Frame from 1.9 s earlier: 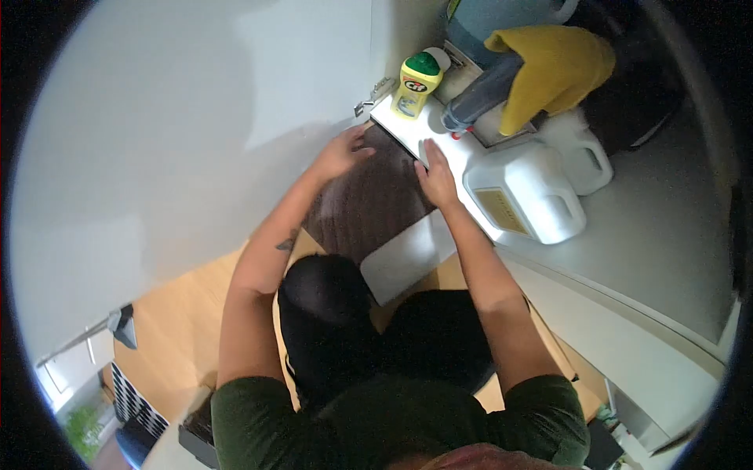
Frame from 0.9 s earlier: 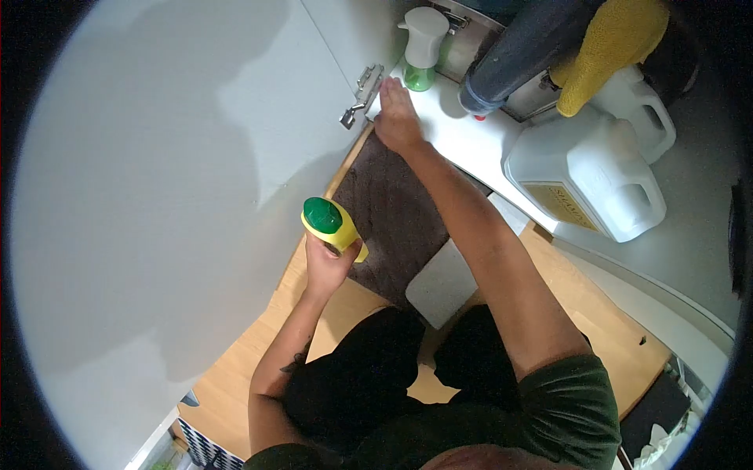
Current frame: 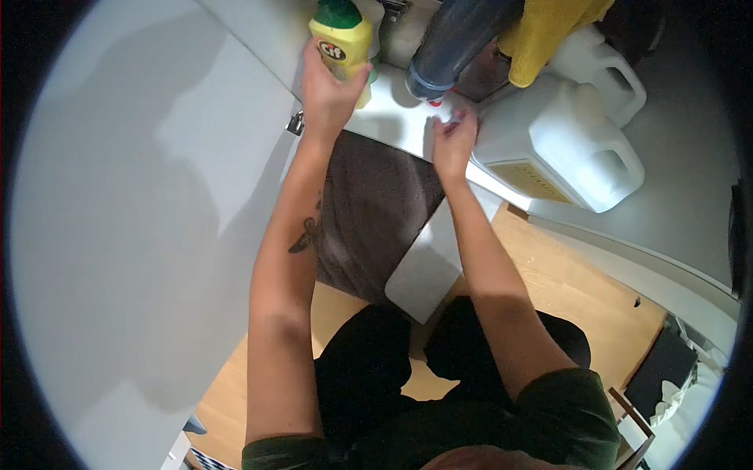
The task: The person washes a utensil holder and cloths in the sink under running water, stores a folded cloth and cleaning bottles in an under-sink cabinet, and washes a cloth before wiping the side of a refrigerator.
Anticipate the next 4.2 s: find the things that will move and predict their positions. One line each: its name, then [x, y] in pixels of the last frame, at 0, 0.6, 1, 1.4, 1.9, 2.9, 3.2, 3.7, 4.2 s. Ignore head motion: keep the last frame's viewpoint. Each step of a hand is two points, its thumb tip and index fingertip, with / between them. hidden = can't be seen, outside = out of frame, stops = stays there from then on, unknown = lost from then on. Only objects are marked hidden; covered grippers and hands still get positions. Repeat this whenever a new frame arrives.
yellow Cif bottle with green cap: [342, 45] [343, 47] [341, 46] [340, 56] [343, 51] [366, 29] [366, 29] [366, 29] hidden
small clear vial with red ends: [435, 102] [411, 112] [382, 72] [385, 72] [385, 72] [385, 72] [385, 72] hidden hidden
left hand: [369, 67]/[332, 39] [375, 66]/[328, 39] [378, 70]/[329, 39] [371, 82]/[330, 51] [382, 66]/[332, 42] [371, 231]/[351, 174] outside/[436, 460] unknown
right hand: [435, 121]/[447, 111] [407, 112]/[408, 108] [387, 91]/[397, 81] [378, 127]/[398, 109] [412, 157]/[449, 136] [512, 350]/[510, 314] unknown

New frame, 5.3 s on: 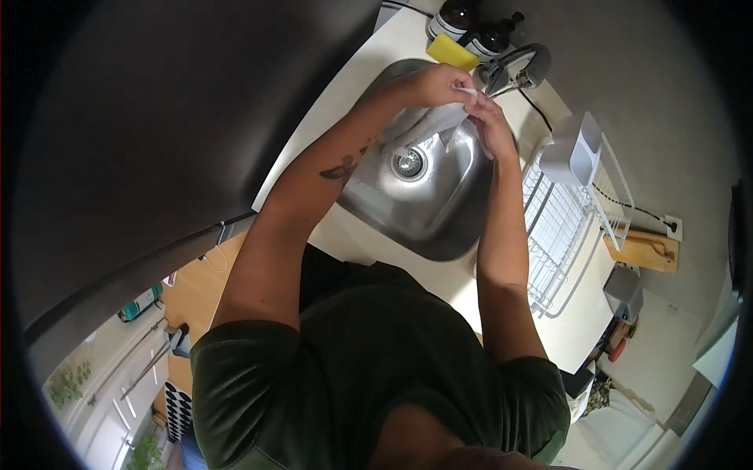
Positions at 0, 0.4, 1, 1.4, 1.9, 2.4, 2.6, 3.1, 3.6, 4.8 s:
light grey cloth: [433, 122] [469, 125] [443, 134] [458, 136] [412, 157] [411, 150] [408, 145] [447, 115] [462, 101] [434, 119]
left hand: [476, 102]/[472, 96] [456, 126]/[442, 115] [473, 100]/[479, 96] [463, 91]/[479, 113] [487, 93]/[493, 92] [403, 156]/[402, 139] [437, 129]/[443, 115] [427, 99]/[424, 93] [474, 131]/[479, 96] [441, 111]/[446, 106]
right hand: [471, 107]/[463, 95] [511, 88]/[501, 92] [485, 98]/[480, 104] [484, 113]/[483, 117] [497, 104]/[490, 96] [427, 154]/[425, 155] [437, 127]/[432, 125] [487, 110]/[486, 112] [476, 93]/[468, 96] [455, 127]/[441, 121]

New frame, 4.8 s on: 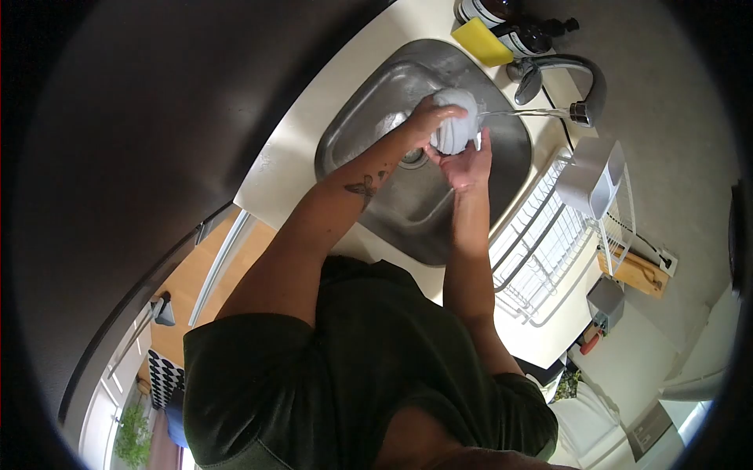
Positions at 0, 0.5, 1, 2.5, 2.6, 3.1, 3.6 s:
light grey cloth: [454, 121] [466, 118] [460, 141] [474, 196] [468, 190] [440, 227] [435, 203]
left hand: [462, 109]/[467, 102] [479, 103]/[482, 98] [465, 150]/[477, 142] [483, 177]/[490, 174] [481, 181]/[483, 164] [473, 233]/[482, 230] [465, 140]/[456, 154]
right hand: [474, 128]/[458, 118] [481, 121]/[465, 110] [456, 144]/[450, 139] [504, 202]/[510, 195] [497, 200]/[489, 183] [400, 230]/[399, 227] [430, 198]/[451, 170]

